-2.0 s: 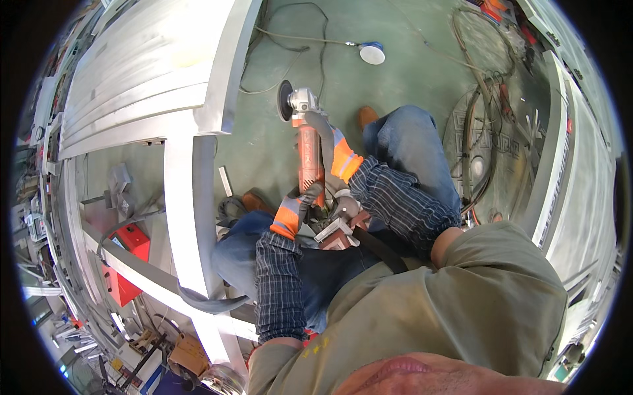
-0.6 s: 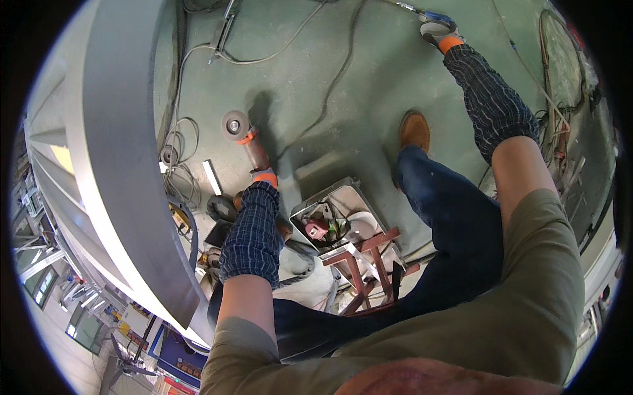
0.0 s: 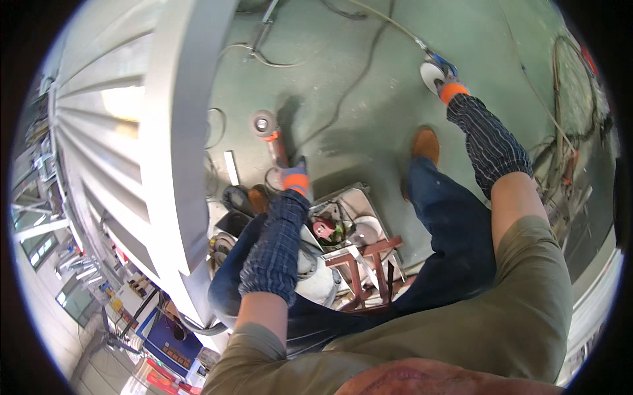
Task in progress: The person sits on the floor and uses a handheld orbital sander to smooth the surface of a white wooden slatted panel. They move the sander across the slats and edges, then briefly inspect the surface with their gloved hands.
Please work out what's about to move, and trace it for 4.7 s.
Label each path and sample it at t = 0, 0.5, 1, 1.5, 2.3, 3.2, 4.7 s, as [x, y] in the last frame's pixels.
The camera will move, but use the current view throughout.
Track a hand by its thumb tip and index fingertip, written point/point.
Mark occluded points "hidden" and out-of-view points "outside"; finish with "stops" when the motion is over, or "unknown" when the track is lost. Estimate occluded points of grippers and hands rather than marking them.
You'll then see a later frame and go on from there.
blue orbital sander with air hose: [438, 72] [433, 172] [431, 329] [366, 298] [140, 241] [151, 272] [151, 172]
left hand: [302, 158]/[280, 157] [388, 160]/[366, 100] [422, 241]/[431, 177] [447, 296]/[455, 234] [336, 240]/[312, 190] [347, 235]/[327, 188] [347, 240]/[327, 192]
right hand: [432, 81]/[447, 72] [449, 155]/[441, 129] outside unknown

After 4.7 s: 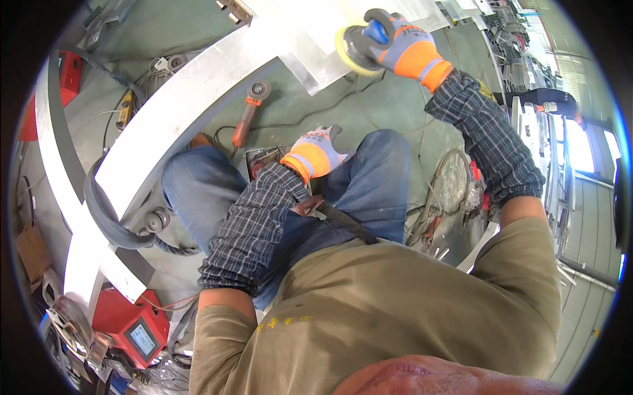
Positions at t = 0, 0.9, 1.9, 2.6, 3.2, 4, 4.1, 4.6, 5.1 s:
blue orbital sander with air hose: [366, 44] [322, 54] [327, 60] [335, 56] [309, 30] [330, 34] [310, 46] [320, 45] [309, 58]
left hand: [350, 154]/[336, 131] [350, 153]/[335, 130] [348, 153]/[334, 132] [350, 155]/[337, 132] [349, 155]/[337, 134] [175, 85]/[165, 72] [139, 98]/[126, 90] [149, 94]/[140, 92] [147, 99]/[138, 99]
right hand: [362, 42]/[370, 19] [329, 54]/[329, 19] [332, 63]/[329, 28] [336, 59]/[336, 25] [310, 66]/[273, 29] [311, 59]/[299, 27] [304, 55]/[299, 18] [314, 38]/[320, 22] [304, 50]/[310, 37]

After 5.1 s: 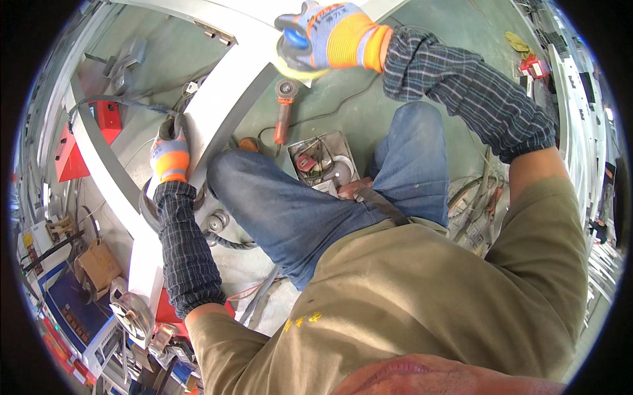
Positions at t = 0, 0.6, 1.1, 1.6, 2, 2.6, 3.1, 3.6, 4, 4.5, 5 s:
blue orbital sander with air hose: [298, 50] [305, 42] [303, 76] [336, 80] [333, 80] [331, 87] [331, 106] [314, 115] [315, 96] [312, 90] [308, 90]
left hand: [179, 119]/[173, 120] [181, 115]/[174, 115] [176, 123]/[171, 125] [178, 118]/[172, 118] [178, 114]/[172, 118] [184, 103]/[178, 108] [339, 143]/[331, 121] [303, 130]/[296, 114] [298, 104]/[300, 92] [286, 90]/[300, 98] [281, 92]/[288, 91]
right hand: [289, 45]/[293, 31] [299, 44]/[299, 22] [315, 89]/[307, 55] [338, 87]/[350, 74] [335, 105]/[345, 88] [331, 99]/[342, 87] [333, 105]/[353, 97] [305, 158]/[315, 123] [297, 128]/[306, 97] [300, 124]/[310, 95] [296, 126]/[302, 95]

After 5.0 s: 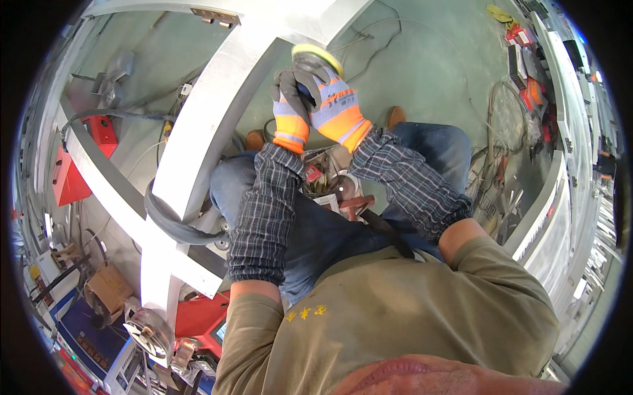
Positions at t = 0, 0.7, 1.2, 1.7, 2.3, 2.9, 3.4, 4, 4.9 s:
blue orbital sander with air hose: [313, 71] [321, 75] [327, 67] [341, 80] [404, 8] outside outside outside outside
left hand: [285, 77]/[293, 75] [299, 78]/[310, 82] [342, 87]/[312, 75] [376, 126]/[347, 92] [390, 108]/[373, 59] [397, 63]/[377, 37] [375, 41]/[353, 31] [368, 47]/[345, 41] [357, 58]/[333, 58]
right hand: [305, 107]/[308, 76] [311, 107]/[309, 77] [344, 102]/[343, 79] [345, 106]/[366, 66] [412, 16]/outside outside outside outside outside

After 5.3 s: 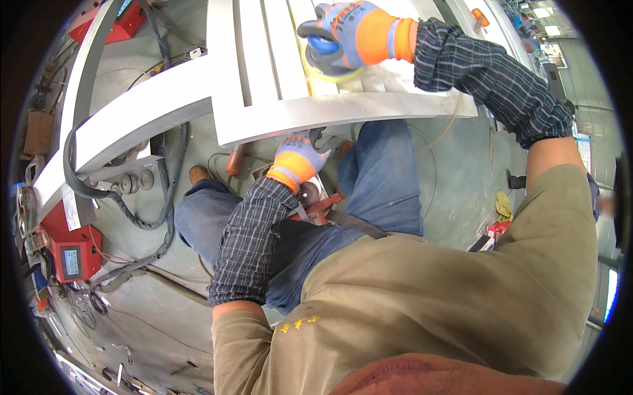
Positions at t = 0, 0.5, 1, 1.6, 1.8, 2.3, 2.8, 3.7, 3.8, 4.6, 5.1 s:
blue orbital sander with air hose: [328, 53] [330, 48] [327, 60] [325, 28] [327, 57] [325, 33] [331, 64] [330, 55] [328, 63] [340, 6] [368, 58]
right hand: [320, 49]/[322, 41] [323, 51]/[325, 38] [320, 57]/[319, 44] [311, 23]/[326, 16] [312, 51]/[321, 38] [318, 37]/[327, 27] [331, 63]/[315, 45] [320, 52]/[326, 40] [322, 59]/[328, 46] outside [370, 40]/[363, 35]

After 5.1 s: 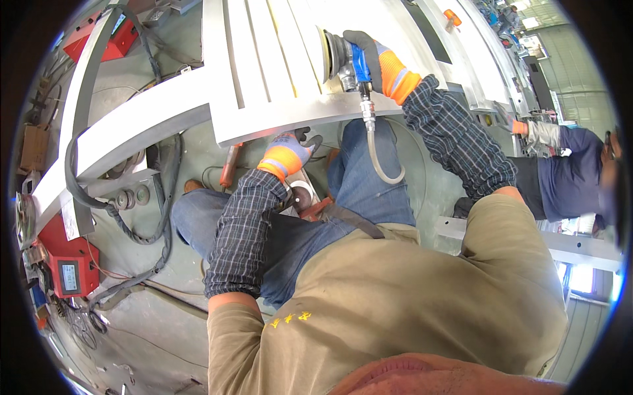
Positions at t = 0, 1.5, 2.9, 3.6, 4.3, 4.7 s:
blue orbital sander with air hose: [345, 60] [365, 16] [394, 67] [383, 67] [394, 67] [397, 71]
left hand: [320, 141]/[302, 132] [288, 148]/[282, 138] [284, 115]/[266, 100] [280, 123]/[266, 100] [294, 119]/[281, 102] [312, 198]/[299, 188]
right hand: [345, 44]/[339, 40] [390, 13]/[381, 10] [418, 69]/[402, 64] [408, 68]/[389, 62] [417, 65]/[396, 57] [418, 66]/[395, 56]

